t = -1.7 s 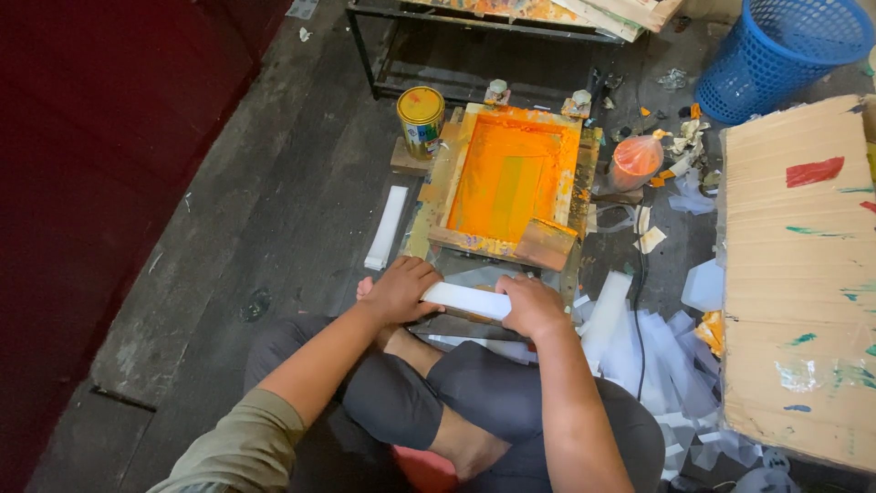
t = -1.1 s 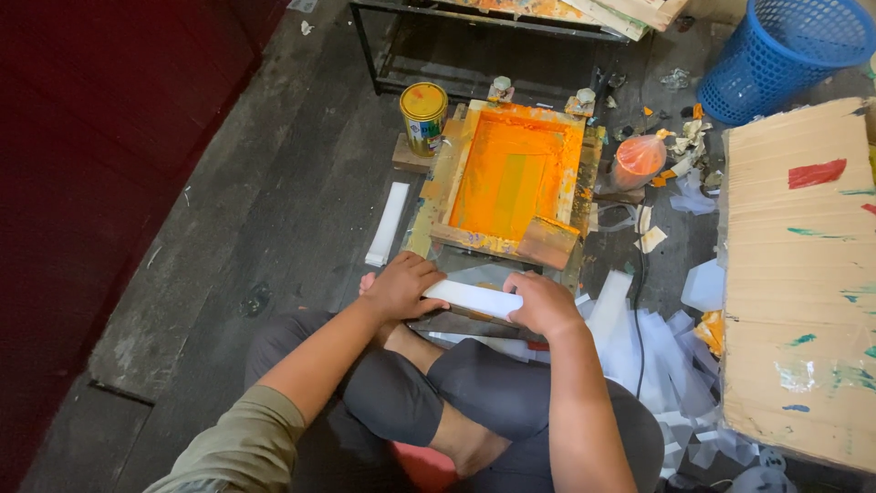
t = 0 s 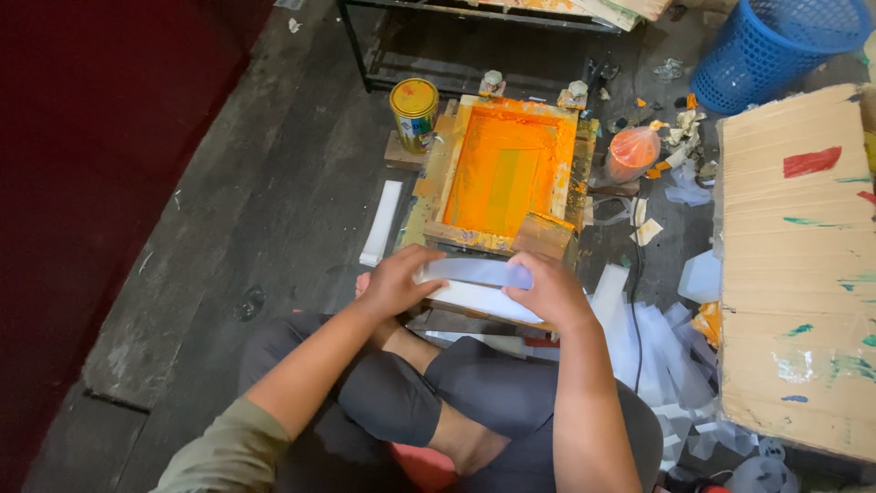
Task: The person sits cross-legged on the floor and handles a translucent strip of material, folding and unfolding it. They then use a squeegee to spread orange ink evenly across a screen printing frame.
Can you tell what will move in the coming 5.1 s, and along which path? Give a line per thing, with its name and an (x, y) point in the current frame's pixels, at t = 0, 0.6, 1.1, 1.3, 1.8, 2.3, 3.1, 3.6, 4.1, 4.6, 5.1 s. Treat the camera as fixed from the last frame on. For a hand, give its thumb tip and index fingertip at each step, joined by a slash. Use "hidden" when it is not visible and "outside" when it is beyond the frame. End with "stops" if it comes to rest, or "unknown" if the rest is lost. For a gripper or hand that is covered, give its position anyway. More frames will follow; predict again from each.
translucent plastic strip: (472, 270) (492, 242) (516, 262) (519, 282) (512, 278) (489, 256) (449, 233) (447, 231) (439, 239) (413, 270) (412, 269)
left hand: (445, 284)/(445, 257) (434, 238)/(435, 233) (454, 257)/(455, 250) (468, 274)/(465, 268) (475, 278)/(468, 275) (433, 234)/(433, 241) (387, 217)/(392, 225) (390, 210)/(396, 213) (409, 223)/(430, 208) (472, 272)/(475, 247) (464, 267)/(474, 275)
right hand: (508, 292)/(510, 270) (541, 245)/(558, 216) (477, 264)/(483, 221) (466, 267)/(462, 226) (474, 265)/(460, 234) (493, 255)/(480, 225) (506, 249)/(507, 248) (507, 247)/(510, 239) (504, 253)/(507, 245) (468, 277)/(472, 265) (465, 278)/(469, 262)

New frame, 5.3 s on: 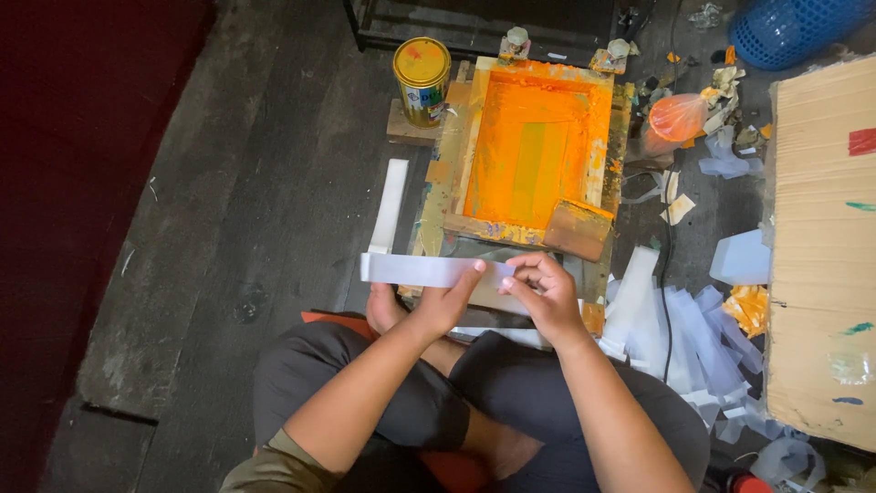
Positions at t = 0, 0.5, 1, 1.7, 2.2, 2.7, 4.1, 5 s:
translucent plastic strip: (435, 271) (462, 259) (498, 255) (512, 244) (512, 238) (516, 232) (571, 280) (570, 278)
left hand: (478, 270)/(488, 268) (456, 254)/(462, 249) (460, 240)/(464, 266) (439, 228)/(453, 256) (440, 228)/(442, 225) (438, 230)/(444, 232) (494, 275)/(498, 248) (491, 265)/(497, 255)
right hand: (505, 282)/(508, 264) (539, 264)/(541, 251) (578, 254)/(577, 244) (591, 253)/(592, 242) (595, 248)/(595, 240) (593, 248)/(596, 245) (526, 271)/(516, 230) (532, 270)/(519, 234)

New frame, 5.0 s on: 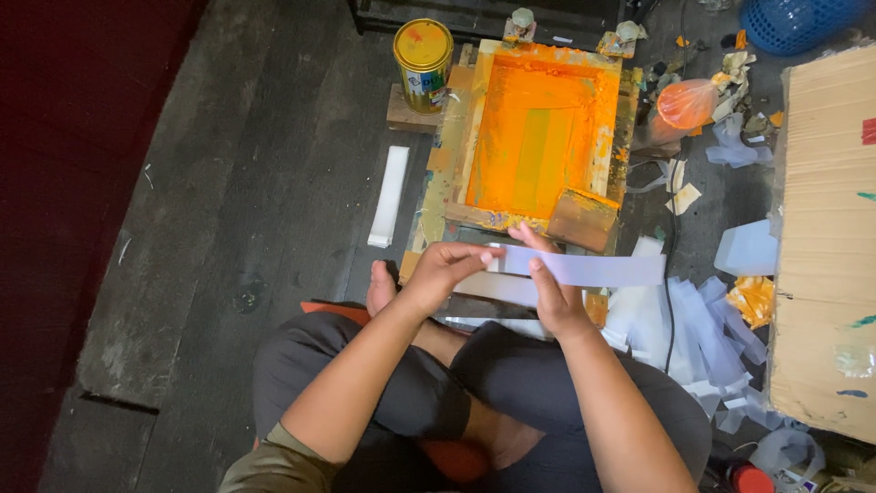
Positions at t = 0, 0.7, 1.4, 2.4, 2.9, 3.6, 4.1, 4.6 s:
translucent plastic strip: (575, 270) (522, 236) (497, 228) (484, 230) (454, 241) (425, 264) (443, 259) (454, 250)
left hand: (494, 256)/(500, 246) (449, 222)/(444, 207) (430, 218)/(423, 215) (431, 215)/(437, 198) (473, 238)/(481, 222) (507, 271)/(509, 251) (498, 267)/(503, 245) (473, 252)/(482, 232)
right hand: (535, 262)/(523, 224) (576, 245)/(562, 214) (571, 241)/(568, 223) (565, 243)/(562, 230) (529, 259)/(529, 237) (504, 280)/(500, 265) (506, 269)/(506, 260) (528, 256)/(528, 242)

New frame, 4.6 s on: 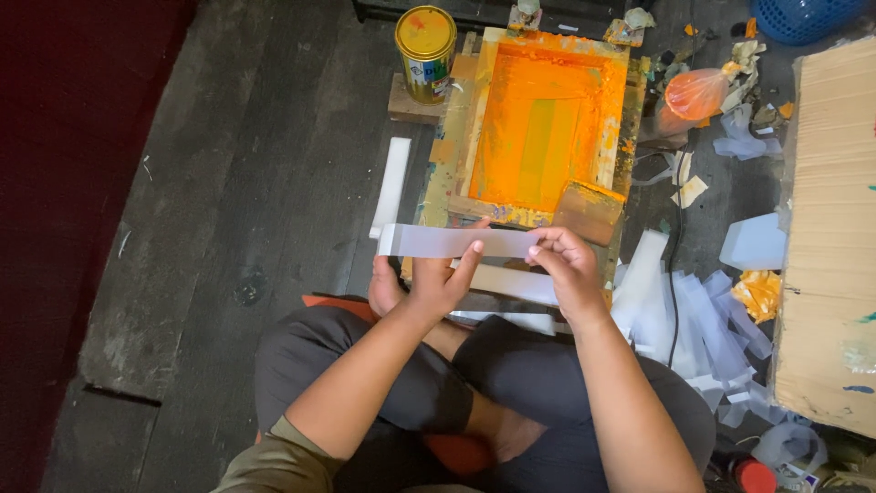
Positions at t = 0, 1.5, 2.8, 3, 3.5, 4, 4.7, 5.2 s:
translucent plastic strip: (457, 242) (516, 218) (533, 337) (526, 356) (514, 407) (531, 443) (502, 264) (506, 285)
wooden squeegee: (589, 212) (589, 212) (589, 212) (589, 212) (589, 212) (589, 212) (589, 212) (599, 185)
left hand: (477, 245)/(486, 224) (444, 214)/(445, 201) (486, 391)/(501, 365) (490, 421)/(505, 392) outside/(490, 439) outside/(497, 472) (484, 323)/(497, 278) (481, 337)/(500, 299)
right hand: (532, 248)/(532, 235) (585, 230)/(591, 217) (578, 300)/(596, 278) (566, 310)/(584, 283) (551, 346)/(571, 306) (584, 384)/(608, 349) (555, 246)/(560, 175) (567, 223)/(567, 174)

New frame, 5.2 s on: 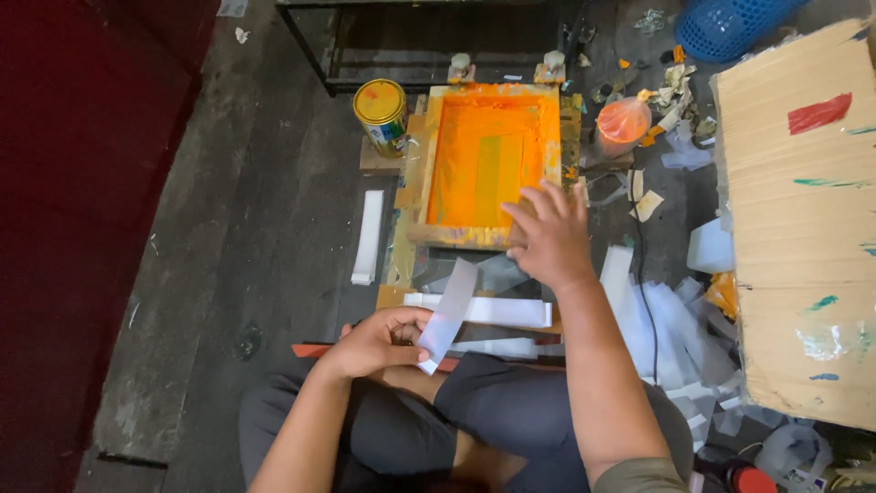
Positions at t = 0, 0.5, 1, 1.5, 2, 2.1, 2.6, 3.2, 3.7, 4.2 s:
translucent plastic strip: (450, 312) (481, 240) (483, 222) (486, 212) (480, 256) (480, 256) hidden hidden hidden hidden
orange-inked wooden screen printing frame: (490, 163) (487, 125) (490, 125) (493, 128) (490, 164) (488, 168) stops
wooden squeegee: (542, 212) (555, 142) (560, 148) (558, 156) (535, 222) (533, 229) (542, 230) (520, 210) (500, 181) (502, 228)
left hand: (431, 363)/(448, 326) (474, 276)/(471, 244) (491, 290)/(480, 268) (494, 290)/(484, 250) (413, 253)/(395, 219) (422, 249)/(405, 217) (428, 262)/(415, 227) (430, 252)/(417, 220) (432, 238)/(419, 208) (417, 273)/(414, 248)
right hand: (511, 250)/(502, 208) (514, 177)/(533, 144) (517, 176)/(536, 146) (519, 185)/(535, 156) (514, 253)/(510, 198) (513, 259)/(505, 204) (514, 266)/(510, 204) (502, 222)/(484, 199) (473, 188)/(464, 157) (468, 245)/(465, 233)

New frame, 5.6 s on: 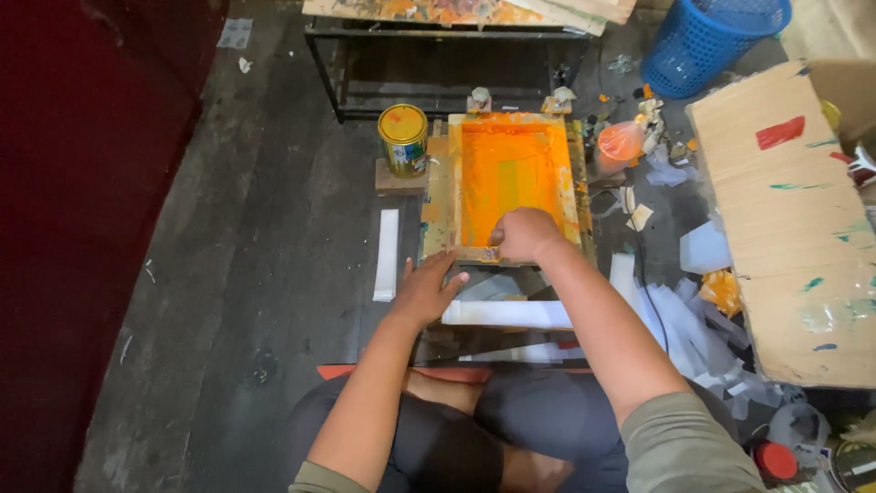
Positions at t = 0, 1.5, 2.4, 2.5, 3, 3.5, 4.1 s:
wooden squeegee: (519, 238) (517, 226) (518, 238) (520, 243) (524, 214) (519, 196) (516, 240)
left hand: (469, 271)/(456, 250) (466, 258)/(456, 238) (463, 260)/(453, 238) (464, 263)/(453, 240) (466, 259)/(455, 231) (471, 243)/(458, 222) (465, 259)/(453, 235)
right hand: (504, 247)/(496, 240) (501, 235)/(500, 228) (507, 253)/(501, 236) (510, 260)/(505, 247) (514, 220)/(506, 217) (507, 213)/(500, 189) (511, 250)/(495, 240)

